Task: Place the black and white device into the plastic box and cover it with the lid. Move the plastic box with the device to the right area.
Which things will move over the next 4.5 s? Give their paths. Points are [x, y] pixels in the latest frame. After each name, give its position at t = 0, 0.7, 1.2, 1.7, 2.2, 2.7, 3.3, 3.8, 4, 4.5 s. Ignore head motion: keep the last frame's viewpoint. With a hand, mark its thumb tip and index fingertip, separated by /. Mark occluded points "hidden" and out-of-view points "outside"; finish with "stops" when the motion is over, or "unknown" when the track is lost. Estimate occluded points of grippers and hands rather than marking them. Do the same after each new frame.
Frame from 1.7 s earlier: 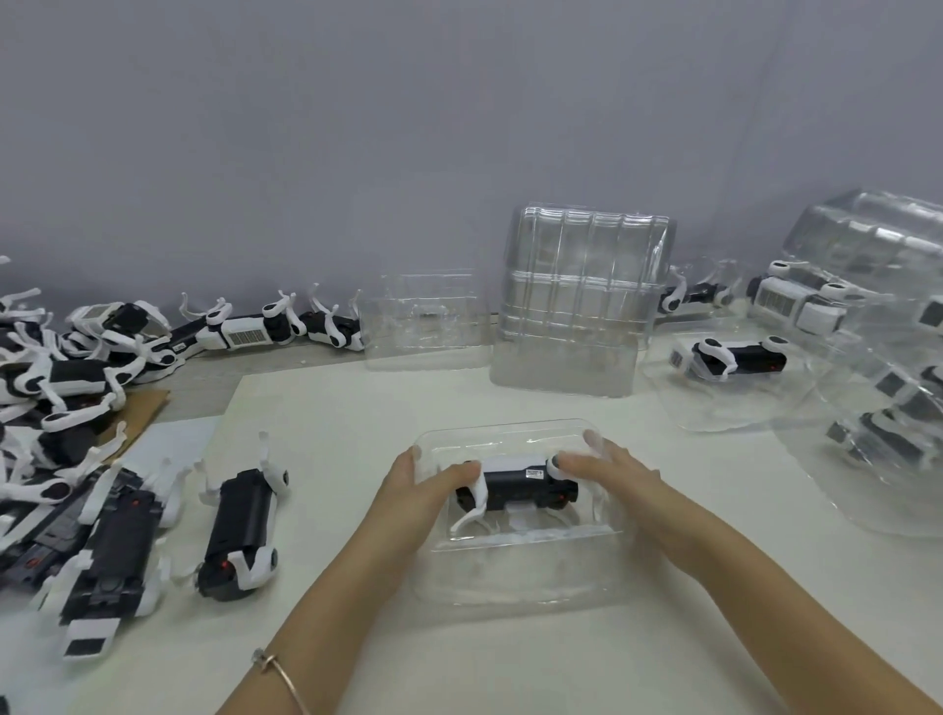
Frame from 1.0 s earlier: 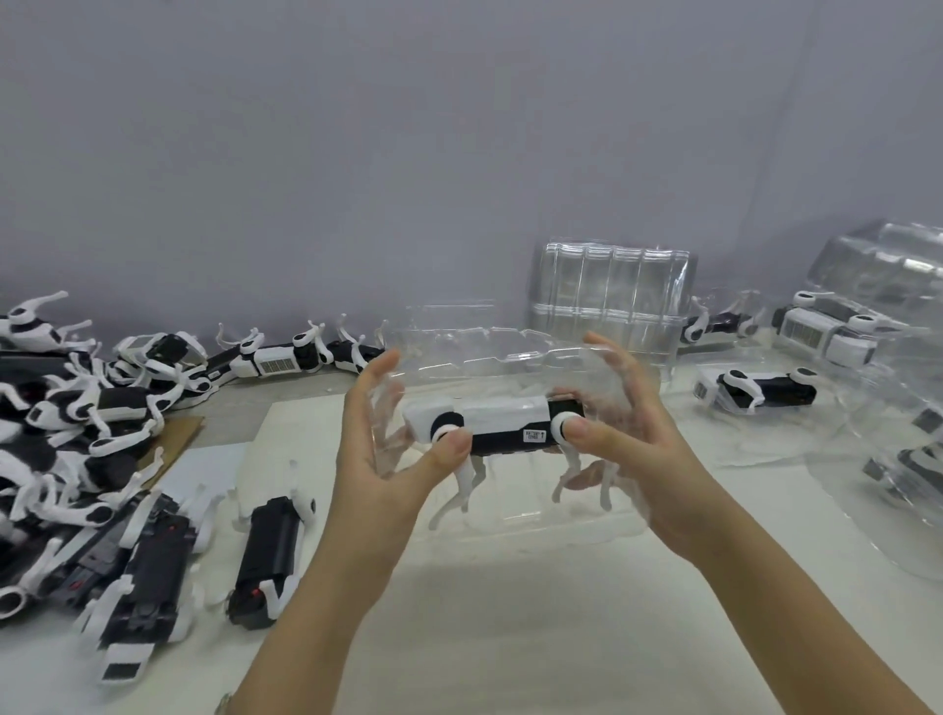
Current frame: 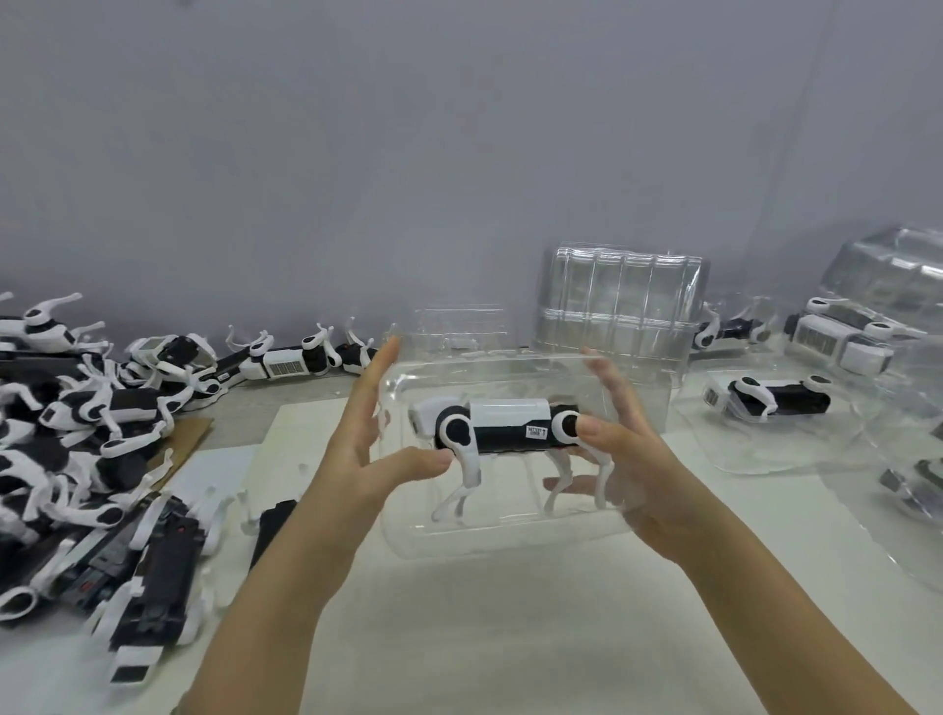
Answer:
black and white robot dog: [501, 426] [531, 421] [530, 452] [510, 436] [493, 428] [501, 431] [554, 503] [749, 329] [827, 279] outside
clear plastic box: [513, 451] [525, 444] [578, 499] [521, 466] [496, 433] [501, 442] [573, 524] [812, 332] [917, 280] outside
left hand: [453, 462]/[404, 330] [385, 360]/[397, 332] [564, 478]/[538, 416] [473, 467]/[476, 391] [466, 426]/[406, 351] [470, 420]/[411, 361] [523, 597]/[504, 435] [807, 415]/[701, 292] outside/[788, 228] outside
right hand: [570, 436]/[571, 357] [582, 430]/[549, 410] [533, 487]/[504, 536] [551, 454]/[505, 465] [535, 431]/[565, 361] [536, 429]/[569, 357] [651, 475]/[659, 415] [824, 593]/[843, 547] [842, 604]/[850, 545] [829, 613]/[834, 542]

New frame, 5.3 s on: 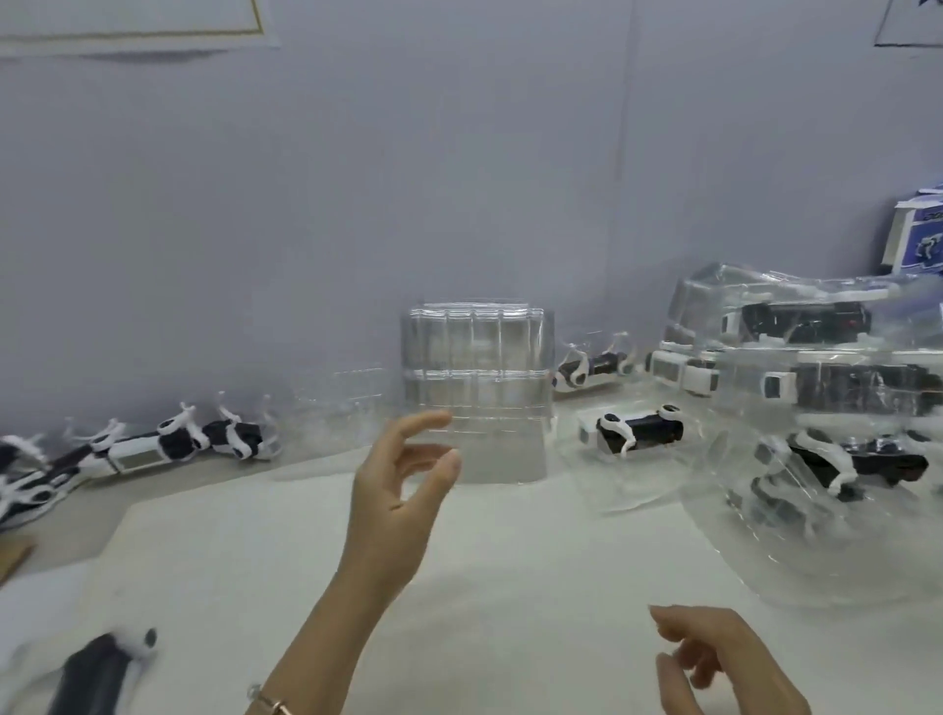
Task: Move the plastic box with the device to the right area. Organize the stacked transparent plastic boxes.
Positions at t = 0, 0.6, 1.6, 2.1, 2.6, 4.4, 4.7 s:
stack of clear plastic boxes: [476, 372] [476, 372] [372, 290] [258, 432] [236, 493] [73, 410] [96, 400]
clear plastic box: hidden hidden hidden hidden hidden [372, 504] [425, 613]
left hand: [460, 452]/[453, 417] [279, 530]/[262, 501] [341, 466]/[328, 435] [238, 453]/[264, 425] [226, 461]/[239, 445] outside/[22, 448] [22, 422]/[42, 410]
right hand: [653, 651]/[645, 619] [463, 385]/[477, 267] [368, 398]/[477, 319] [294, 479]/[334, 393] [321, 413]/[327, 440] [379, 555]/[403, 516] [394, 691]/[428, 658]

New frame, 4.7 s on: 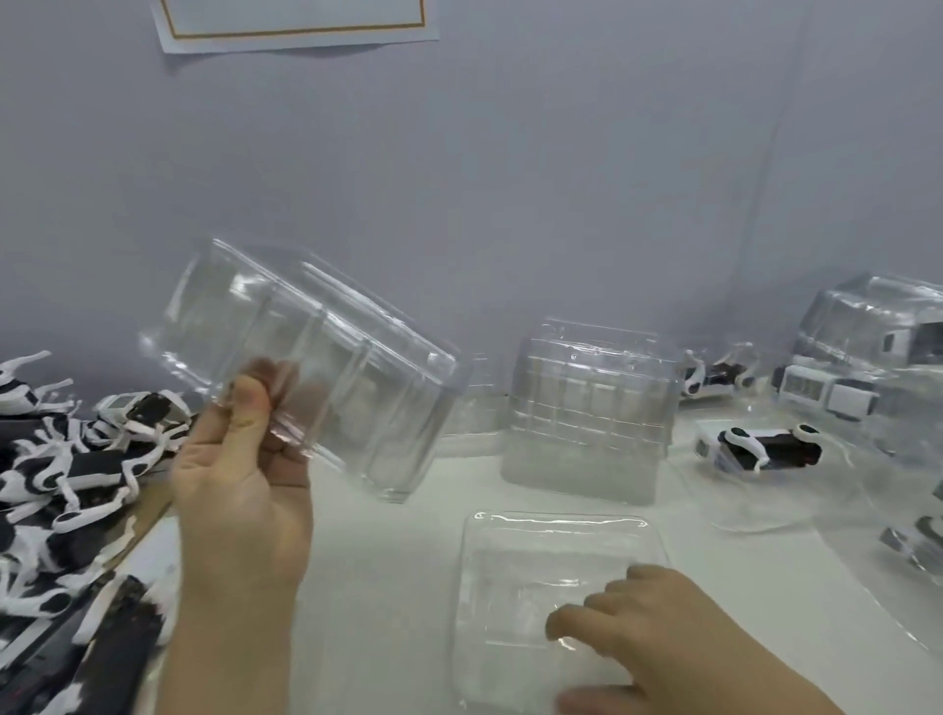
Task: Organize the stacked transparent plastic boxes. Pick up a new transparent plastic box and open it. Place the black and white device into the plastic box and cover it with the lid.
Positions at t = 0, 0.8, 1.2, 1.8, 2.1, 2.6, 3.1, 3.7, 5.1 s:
stack of clear plastic boxes: [306, 366] [599, 369] [594, 390] [571, 387] stops
clear plastic box: [557, 607] [544, 557] [544, 557] [544, 557] [544, 557] [544, 557] [544, 557] [535, 593] [530, 609]
black and white robot dog: [347, 412] [347, 412] [347, 412] [347, 412] [347, 412] [334, 394] [495, 397] [581, 465] [523, 577]
left hand: [248, 379]/[261, 370] [539, 317]/[486, 277] [547, 353]/[537, 332] [336, 429]/[321, 397] [317, 446]/[330, 405] [332, 372]/[317, 351] [450, 379]/[443, 349] [499, 651]/[472, 555] [450, 541]/[398, 493]
right hand: [550, 680]/[566, 653] [632, 372]/[628, 302] [596, 405]/[635, 342] [603, 406]/[662, 339] [662, 467]/[690, 424] [665, 464]/[724, 421] [476, 477]/[516, 379] [583, 493]/[588, 435] [573, 527]/[588, 467]

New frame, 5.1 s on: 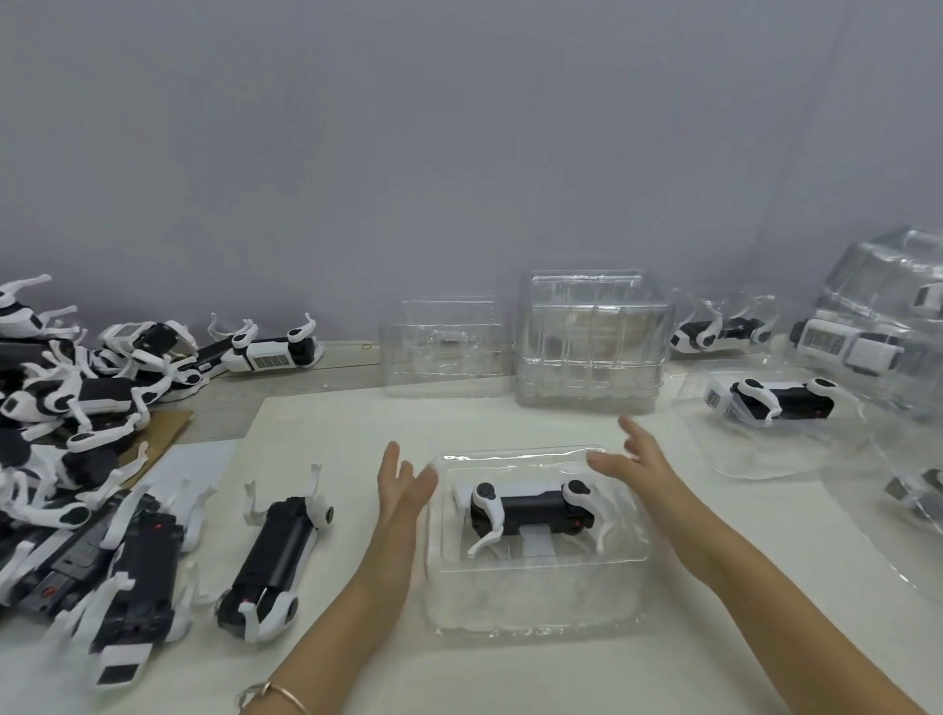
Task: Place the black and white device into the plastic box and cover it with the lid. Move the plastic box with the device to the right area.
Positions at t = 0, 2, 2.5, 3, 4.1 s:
clear plastic box: [536, 540] [610, 445] [531, 446] [549, 433] [804, 360]
black and white robot dog: [530, 510] [554, 418] [551, 405] [535, 408] [794, 351]
left hand: [461, 472]/[408, 428] [583, 441]/[549, 401] [339, 355]/[344, 275] [517, 426]/[473, 300] [810, 424]/[767, 333]

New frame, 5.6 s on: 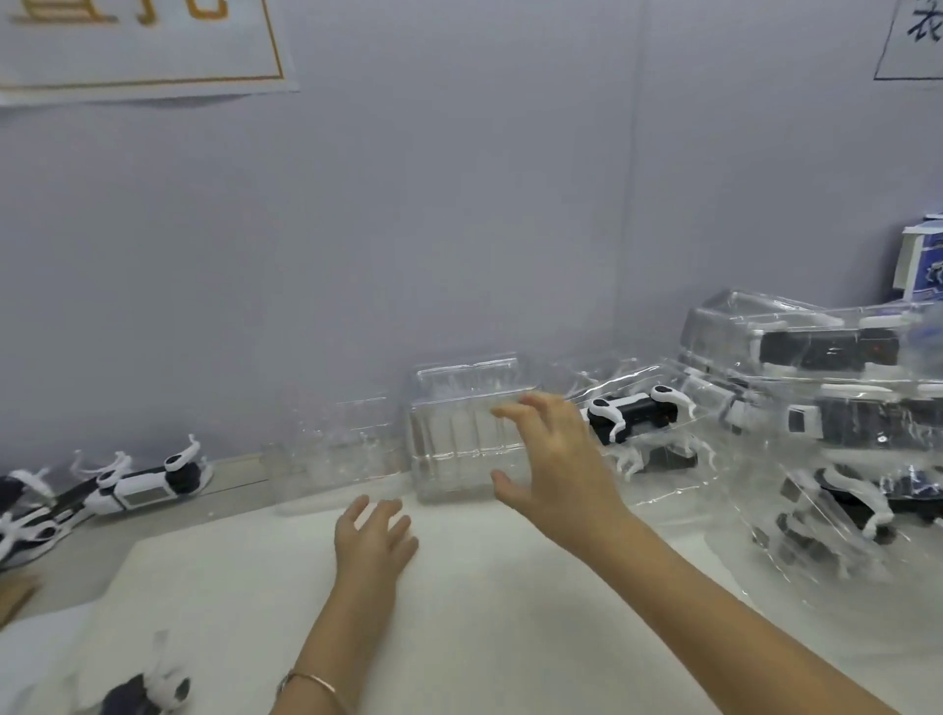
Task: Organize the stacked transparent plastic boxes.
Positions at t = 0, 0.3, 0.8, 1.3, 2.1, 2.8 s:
stack of clear plastic boxes: [469, 431] [463, 421] [434, 432] [405, 486] [358, 532] [335, 535]
left hand: [399, 502]/[379, 496] [432, 475]/[440, 491] [428, 464]/[398, 459] [428, 516]/[389, 487] [371, 508]/[355, 483] [351, 518]/[323, 478]
right hand: [494, 477]/[494, 411] [495, 474]/[445, 381] [454, 489]/[481, 369] [392, 552]/[501, 397] [443, 482]/[453, 426] [446, 491]/[449, 431]

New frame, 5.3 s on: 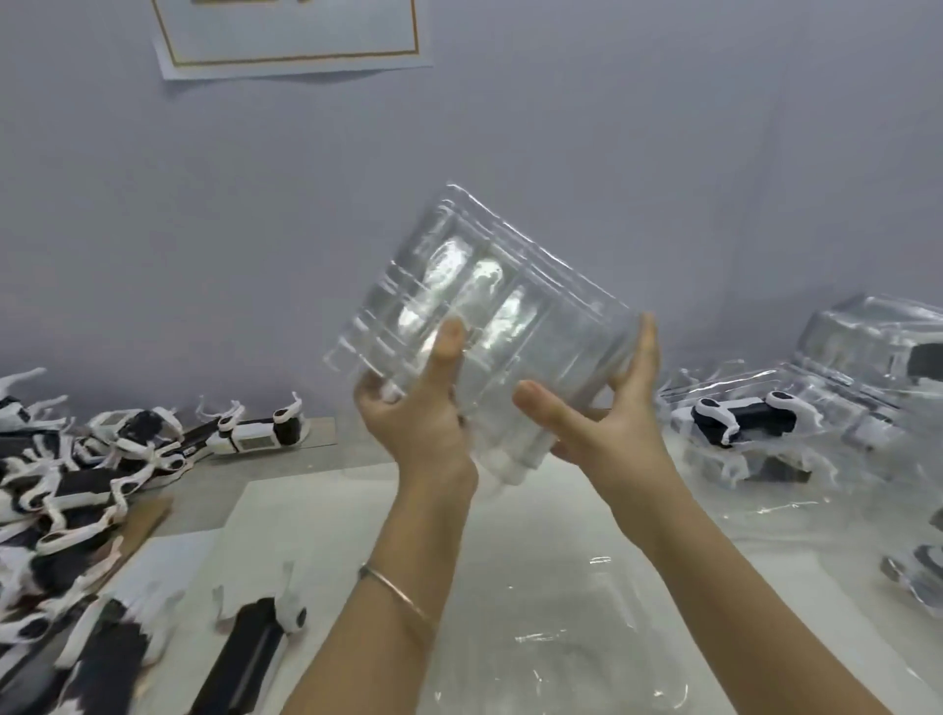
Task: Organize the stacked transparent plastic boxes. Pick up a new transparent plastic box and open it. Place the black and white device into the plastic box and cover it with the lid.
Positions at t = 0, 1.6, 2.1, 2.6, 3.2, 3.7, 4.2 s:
stack of clear plastic boxes: [486, 332] [543, 408] stops
clear plastic box: [557, 637] [557, 637] [557, 637] [557, 637] [550, 699] [537, 681] [542, 663]
black and white robot dog: [256, 433] hidden hidden [598, 466] [529, 609] [512, 636] [530, 634]

